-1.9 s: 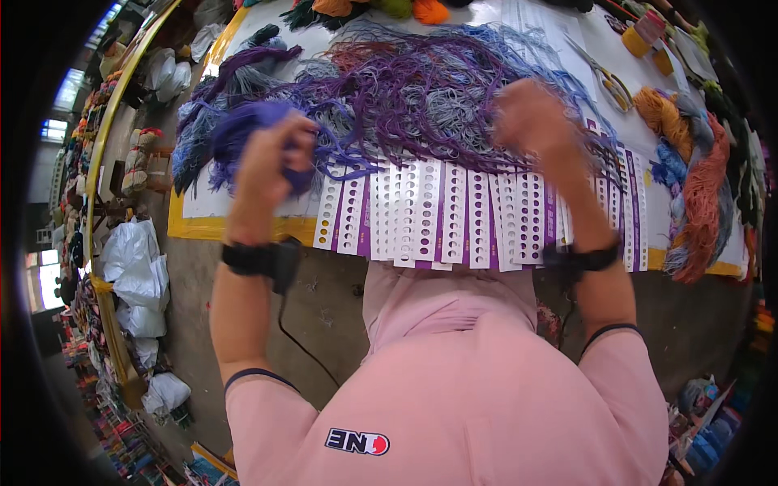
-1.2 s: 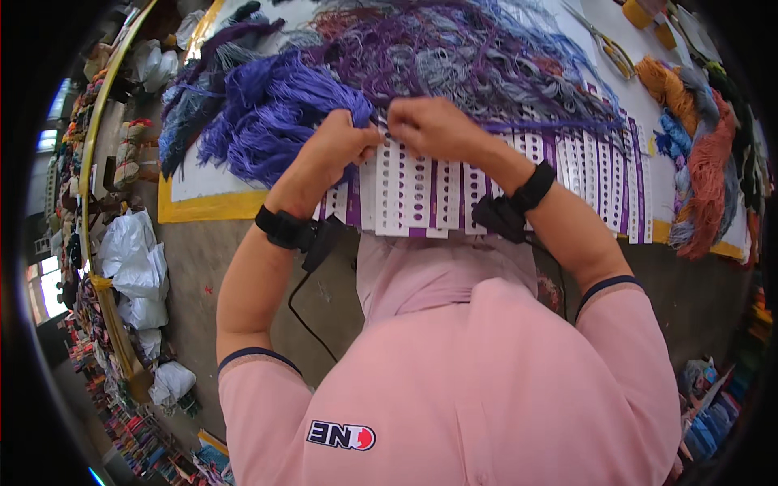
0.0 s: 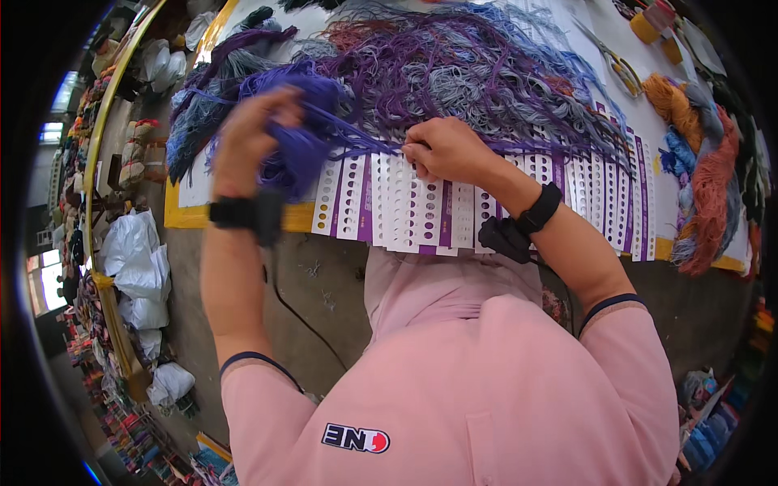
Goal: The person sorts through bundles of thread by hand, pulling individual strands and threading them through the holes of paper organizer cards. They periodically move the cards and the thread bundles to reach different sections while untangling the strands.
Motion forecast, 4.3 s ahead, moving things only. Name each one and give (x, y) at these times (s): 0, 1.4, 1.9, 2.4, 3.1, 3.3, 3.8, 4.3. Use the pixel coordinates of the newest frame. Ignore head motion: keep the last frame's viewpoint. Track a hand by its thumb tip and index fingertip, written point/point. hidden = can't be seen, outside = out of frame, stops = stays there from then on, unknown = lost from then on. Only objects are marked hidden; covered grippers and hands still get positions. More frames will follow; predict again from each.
blue-violet thread bundle: (295, 128) (284, 139) (282, 139) (250, 141) (287, 138) (291, 136) (291, 137) (301, 134)
left hand: (286, 91)/(285, 98) (375, 145)/(381, 124) (376, 146)/(377, 125) (161, 137)/(175, 111) (380, 150)/(393, 153) (398, 160)/(404, 161) (389, 152)/(386, 154) (320, 100)/(318, 102)
right hand: (409, 148)/(417, 160) (398, 142)/(397, 151) (390, 154)/(391, 158) (596, 82)/(579, 67) (421, 153)/(421, 155) (421, 154)/(420, 154) (417, 153)/(420, 153) (423, 155)/(427, 161)

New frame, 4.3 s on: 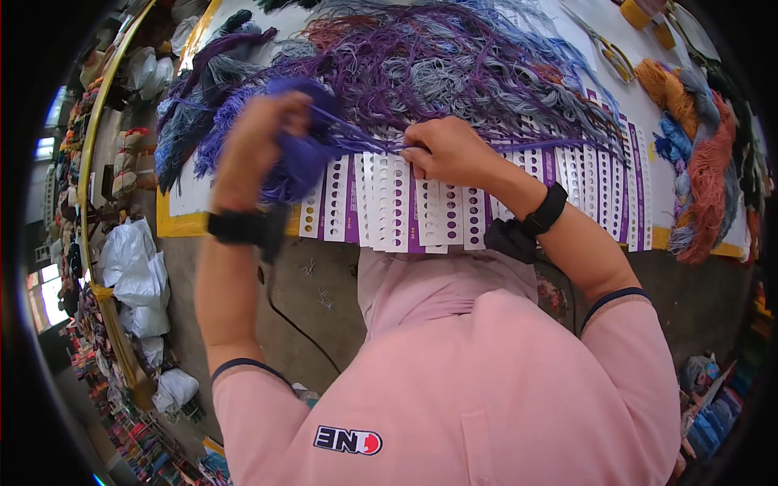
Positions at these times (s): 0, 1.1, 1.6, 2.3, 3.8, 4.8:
blue-violet thread bundle: (286, 136) (279, 139) (280, 138) (268, 131) (288, 134) (278, 132)
left hand: (303, 100)/(301, 103) (353, 123)/(384, 120) (346, 122)/(381, 116) (300, 119)/(322, 131) (386, 136)/(383, 138) (362, 107)/(390, 107)
right hand: (410, 151)/(414, 156) (390, 140)/(389, 147) (387, 142)/(384, 148) (441, 135)/(436, 145) (426, 140)/(432, 144) (435, 118)/(434, 130)

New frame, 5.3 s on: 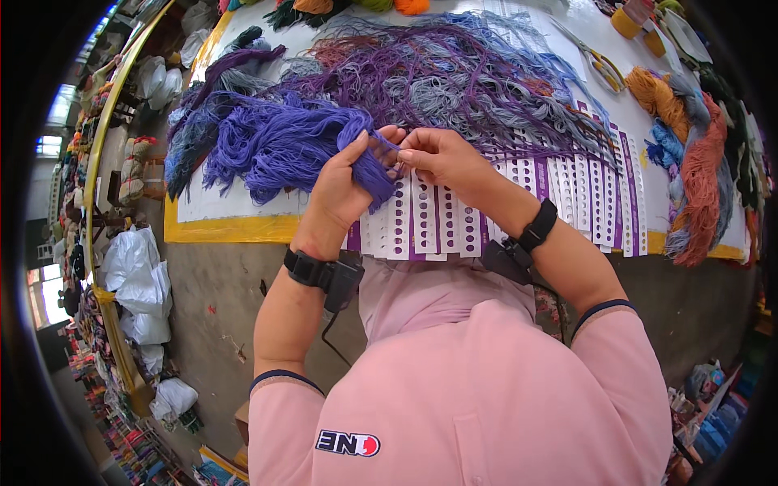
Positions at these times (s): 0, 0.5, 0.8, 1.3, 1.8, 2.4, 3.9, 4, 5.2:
blue-violet thread bundle: (292, 146) (290, 140) (261, 141) (307, 143) (313, 142) (308, 143) (330, 133) (323, 128) (325, 135)
white and purple thread organizer card: (447, 211) (447, 211) (447, 211) (460, 208) (466, 212) (460, 213) hidden hidden hidden
left hand: (365, 132)/(395, 130) (286, 110)/(321, 105) (157, 130)/(168, 115) (419, 156)/(430, 158) (438, 167)/(436, 168) (417, 152)/(414, 157) (442, 171)/(454, 154) (420, 126)/(435, 118) (409, 111)/(440, 114)
right hand: (400, 154)/(400, 159) (462, 137)/(446, 143) (736, 179)/(737, 187) (457, 158)/(458, 159) (456, 160)/(458, 159) (453, 165)/(457, 162) (496, 132)/(469, 108) (502, 123)/(476, 99) (441, 142)/(437, 145)

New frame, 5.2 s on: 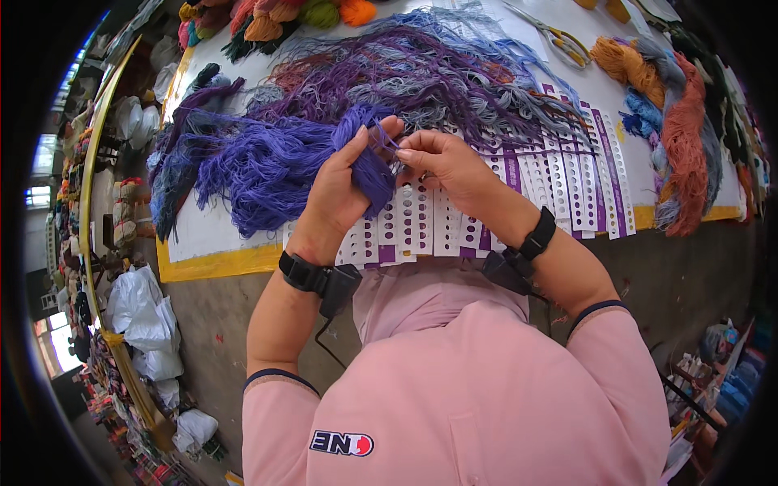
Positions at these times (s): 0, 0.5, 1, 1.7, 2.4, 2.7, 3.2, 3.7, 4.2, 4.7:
blue-violet thread bundle: (286, 165) (283, 167) (284, 166) (282, 168) (219, 179) (234, 154) (269, 163) (281, 164) stops
left hand: (362, 127)/(396, 123) (387, 156)/(386, 127) (389, 159)/(386, 128) (385, 146)/(385, 123) (108, 189)/(114, 174) (267, 127)/(278, 130) (382, 167)/(376, 174) (399, 155)/(401, 161) (412, 165)/(411, 164) (395, 153)/(391, 156)
right hand: (398, 153)/(396, 156) (409, 159)/(407, 161) (402, 158)/(402, 159) (412, 148)/(410, 157) (690, 121)/(692, 122) (532, 108)/(528, 99) (416, 143)/(416, 146) (435, 157)/(438, 157) (429, 157)/(432, 156) (428, 159)/(433, 157)

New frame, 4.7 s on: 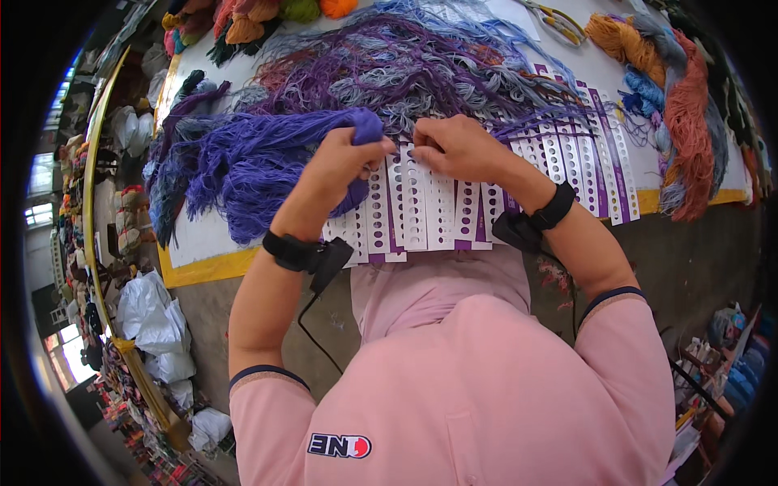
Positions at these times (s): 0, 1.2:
left hand: (383, 144)/(381, 147) (364, 118)/(396, 116)
right hand: (418, 148)/(424, 146) (388, 146)/(391, 150)

